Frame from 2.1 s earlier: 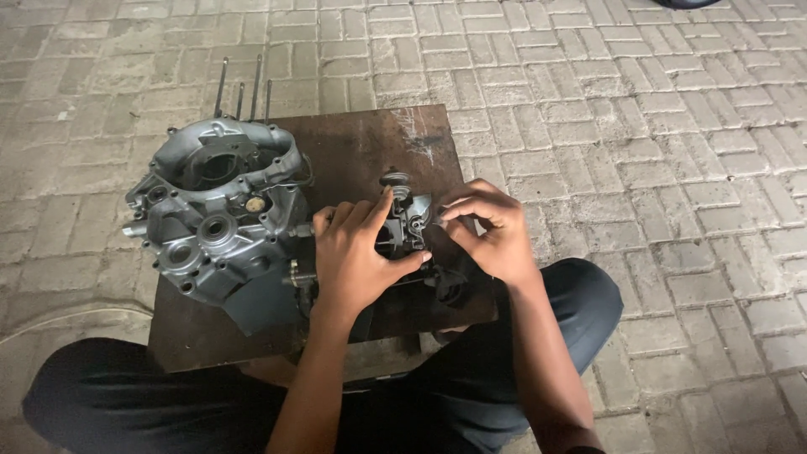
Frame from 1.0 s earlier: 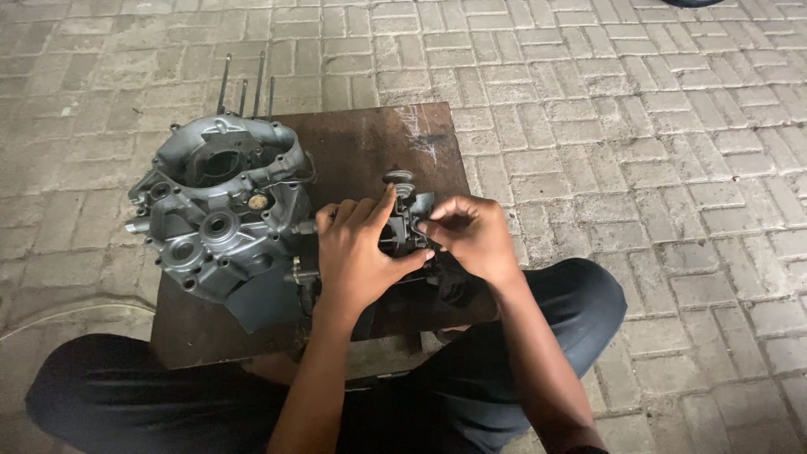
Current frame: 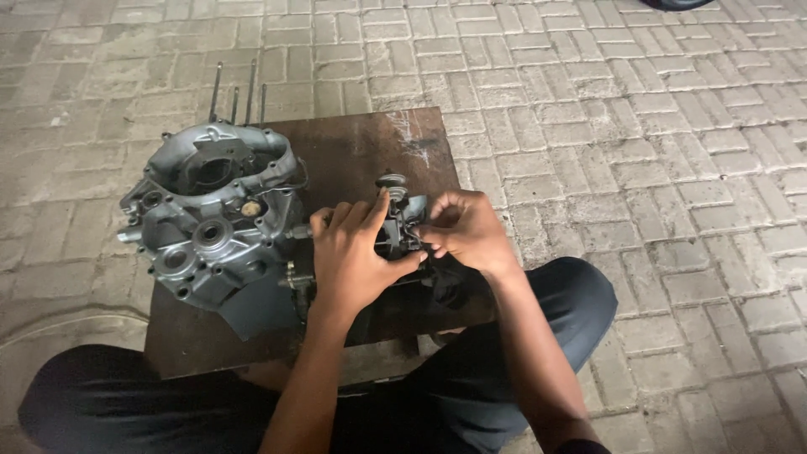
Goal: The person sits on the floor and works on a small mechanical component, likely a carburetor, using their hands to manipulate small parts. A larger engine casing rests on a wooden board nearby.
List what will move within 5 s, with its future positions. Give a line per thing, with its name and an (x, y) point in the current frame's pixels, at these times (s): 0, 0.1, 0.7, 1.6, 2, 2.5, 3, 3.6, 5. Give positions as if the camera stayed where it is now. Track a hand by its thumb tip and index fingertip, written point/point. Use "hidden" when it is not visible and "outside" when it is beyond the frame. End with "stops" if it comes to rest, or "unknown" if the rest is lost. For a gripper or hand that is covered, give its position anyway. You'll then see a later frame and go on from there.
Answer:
small folded piece of sandpaper: (417, 231) (417, 231) (421, 229) (437, 213) (431, 229) stops
right hand: (415, 236)/(431, 224) (418, 237)/(435, 223) (425, 232)/(439, 222) (441, 215)/(436, 212) (433, 233)/(430, 219) (430, 238)/(426, 223) (427, 232)/(428, 222) (430, 226)/(428, 224) (431, 226)/(431, 224)

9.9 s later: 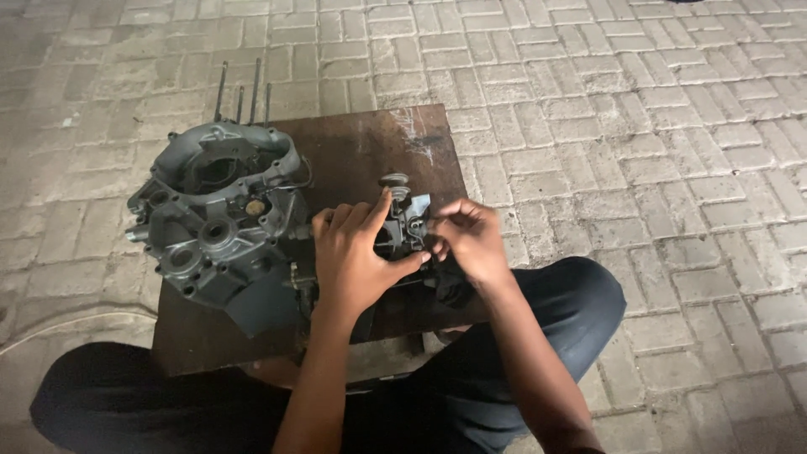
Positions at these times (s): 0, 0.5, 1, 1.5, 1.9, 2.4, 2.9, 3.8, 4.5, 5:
small folded piece of sandpaper: (429, 226) (428, 230) (429, 228) (429, 227) (431, 226) (445, 215) (433, 228) (435, 224) (428, 230) (427, 228)
right hand: (436, 222)/(436, 218) (433, 224)/(436, 223) (435, 222)/(438, 221) (436, 218)/(441, 220) (438, 222)/(440, 218) (455, 217)/(454, 206) (437, 224)/(438, 223) (444, 219)/(446, 219) (430, 229)/(430, 222) (429, 228)/(429, 218)

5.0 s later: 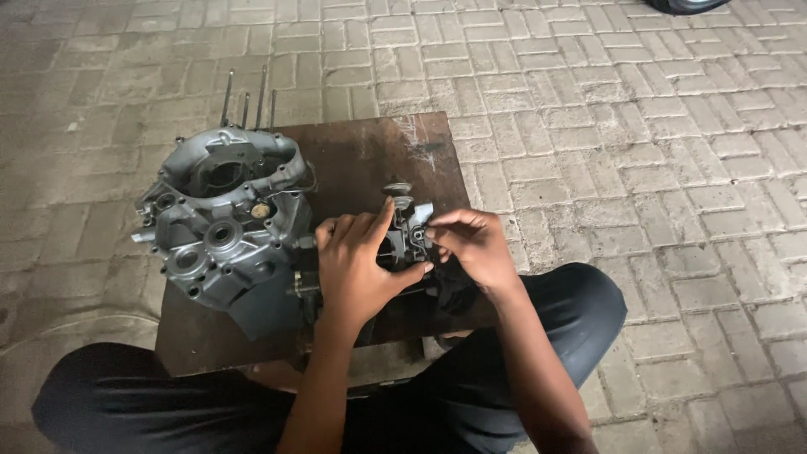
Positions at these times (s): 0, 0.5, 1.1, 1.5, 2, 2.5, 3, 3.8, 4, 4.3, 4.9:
metal carburetor: (390, 250) (389, 252) (388, 253) (389, 254) (390, 265) (393, 262) (402, 249) (414, 239) (414, 239) (412, 235) (414, 231)
small folded piece of sandpaper: (429, 233) (430, 234) (441, 221) (436, 220) (435, 199) (440, 211) (450, 198) (464, 199) (473, 195) (466, 206) (458, 203)
left hand: (422, 265)/(390, 203) (421, 265)/(390, 205) (421, 269)/(390, 206) (420, 271)/(389, 208) (422, 280)/(395, 214) (432, 278)/(400, 221) (436, 266)/(411, 219) (451, 264)/(420, 189) (452, 255)/(417, 193) (452, 244)/(418, 191) (459, 238)/(417, 188)
right hand: (431, 233)/(431, 224) (434, 237)/(428, 220) (438, 221)/(442, 208) (438, 221)/(438, 212) (443, 198)/(432, 189) (431, 209)/(426, 202) (455, 194)/(451, 191) (462, 197)/(460, 194) (473, 192)/(473, 187) (465, 206)/(467, 196) (457, 207)/(468, 193)

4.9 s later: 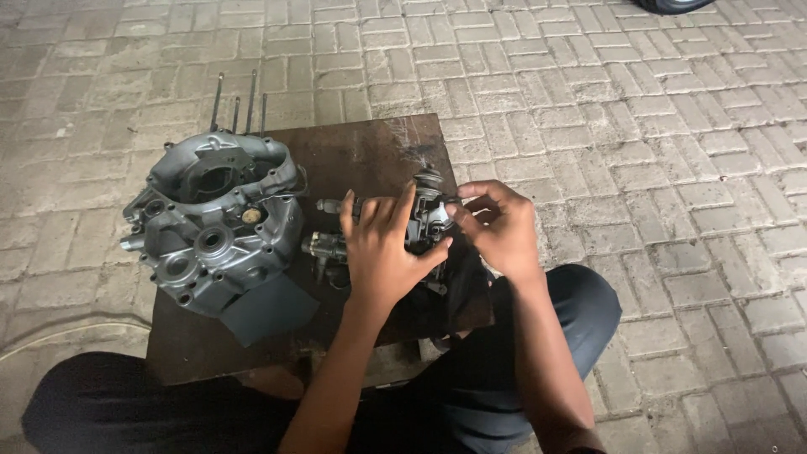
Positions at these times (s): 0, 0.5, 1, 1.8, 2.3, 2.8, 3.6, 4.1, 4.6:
small folded piece of sandpaper: (451, 204) (450, 206) (454, 214) (442, 223) (440, 225) (443, 226) (451, 215) stops
left hand: (453, 240)/(411, 190) (455, 241)/(414, 191) (444, 249)/(414, 185) (449, 242)/(413, 184) (446, 242)/(414, 185) (444, 244)/(412, 185) stops
right hand: (451, 209)/(461, 194) (444, 215)/(456, 199) (452, 218)/(456, 197) (443, 229)/(445, 217) (441, 228)/(445, 221) (442, 228)/(448, 220) (458, 220)/(456, 210) stops

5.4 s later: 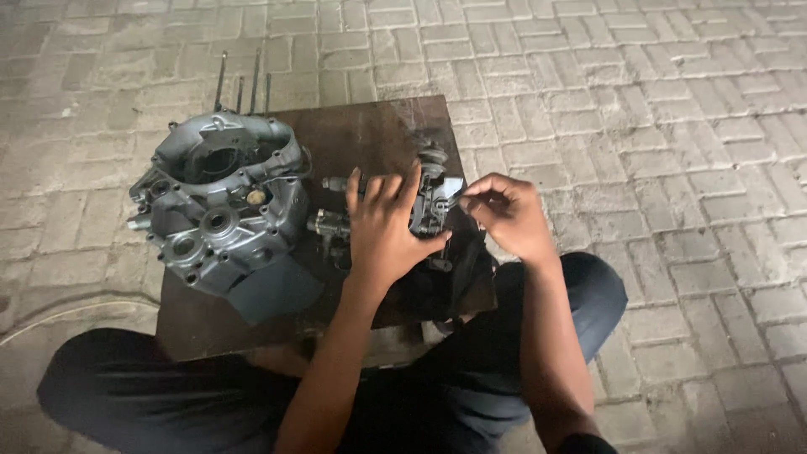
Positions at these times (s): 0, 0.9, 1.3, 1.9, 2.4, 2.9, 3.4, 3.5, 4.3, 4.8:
small folded piece of sandpaper: (456, 198) (476, 197) (464, 199) (459, 200) (458, 199) (460, 194) (459, 192) (454, 201) stops
right hand: (467, 202)/(464, 194) (482, 194)/(478, 188) (471, 202)/(465, 189) (462, 201)/(461, 194) (462, 200)/(459, 195) (465, 193)/(461, 190) (464, 192)/(461, 188) (457, 203)/(454, 197) stops

